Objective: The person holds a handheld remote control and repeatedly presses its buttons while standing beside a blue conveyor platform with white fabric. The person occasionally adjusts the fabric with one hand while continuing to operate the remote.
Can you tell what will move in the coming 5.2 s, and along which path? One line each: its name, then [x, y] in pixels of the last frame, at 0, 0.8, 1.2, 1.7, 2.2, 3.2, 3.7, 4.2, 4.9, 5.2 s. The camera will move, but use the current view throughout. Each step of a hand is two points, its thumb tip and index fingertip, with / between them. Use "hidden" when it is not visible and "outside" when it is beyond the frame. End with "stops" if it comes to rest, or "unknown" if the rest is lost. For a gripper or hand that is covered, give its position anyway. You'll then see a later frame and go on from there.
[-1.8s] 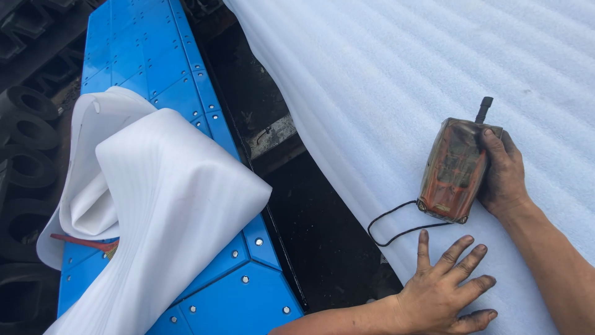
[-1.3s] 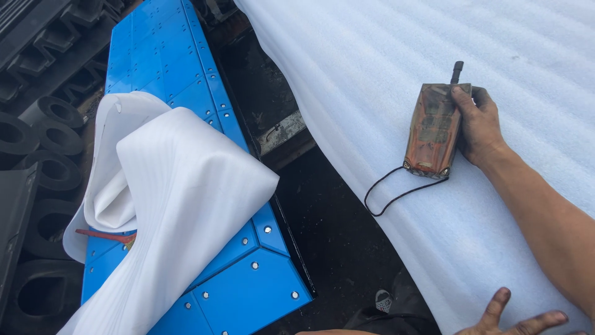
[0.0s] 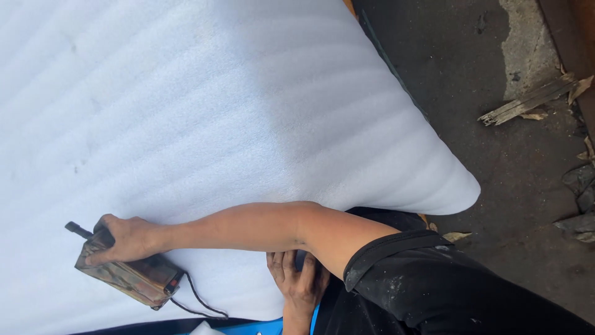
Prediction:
orange remote control in plastic cover: [128, 270] [111, 281] [131, 271] [142, 261] [135, 267] [142, 279] [137, 284] [138, 284] [139, 286] [131, 295]
left hand: [326, 256]/[315, 244] [260, 303]/[254, 297] outside unknown
right hand: [90, 258]/[105, 229] [68, 270]/[95, 236] [100, 257]/[114, 235] [102, 257]/[122, 224] [98, 263]/[115, 230] [101, 275]/[121, 234] [102, 274]/[123, 233] [101, 270]/[120, 234] [104, 276]/[120, 245] [98, 280]/[107, 256]

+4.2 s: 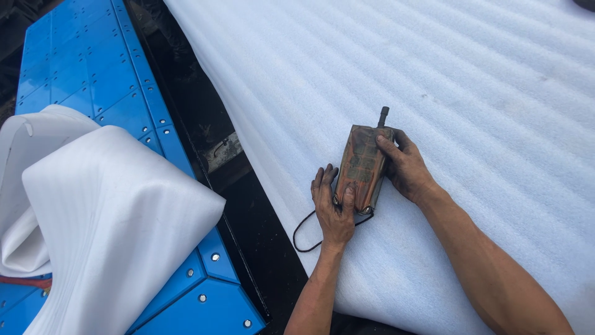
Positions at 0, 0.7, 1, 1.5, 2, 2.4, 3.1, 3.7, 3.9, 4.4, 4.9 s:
orange remote control in plastic cover: [363, 169] [357, 171] [359, 170] [371, 184] [369, 183] [369, 184] [368, 185] [368, 186] stops
left hand: [352, 189]/[337, 169] [348, 191]/[340, 173] [343, 189]/[340, 173] [349, 183]/[350, 167] [357, 182]/[350, 165] [362, 184]/[352, 164] [362, 186]/[354, 167] stops
right hand: [378, 137]/[382, 133] [367, 141]/[370, 137] [372, 140]/[367, 133] [372, 141]/[360, 134] [372, 141]/[365, 131] [374, 141]/[368, 131] [373, 142]/[366, 132] [370, 143]/[363, 132] stops

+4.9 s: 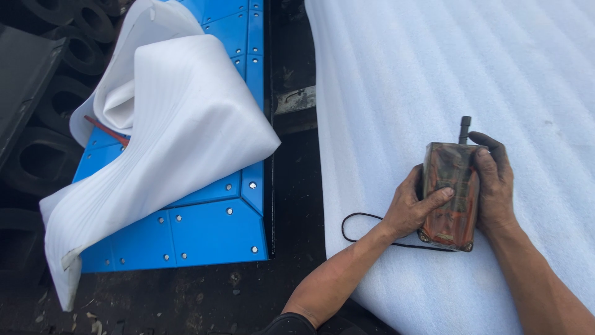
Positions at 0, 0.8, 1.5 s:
right hand: [481, 151]/[475, 140] [490, 157]/[487, 145] [489, 157]/[484, 144]

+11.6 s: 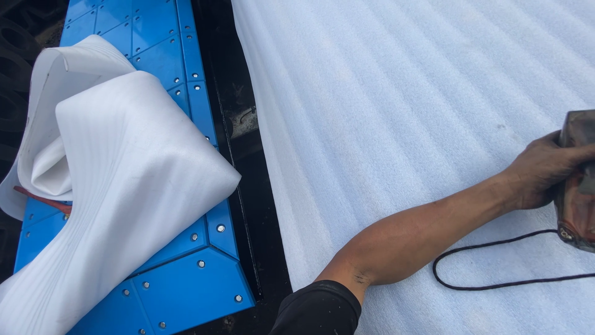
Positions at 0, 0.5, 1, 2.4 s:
orange remote control in plastic cover: [580, 181] [548, 132] [535, 135] [516, 150]
left hand: [592, 155]/[591, 149] [543, 112]/[540, 102] [544, 119]/[529, 103] [538, 132]/[525, 114]

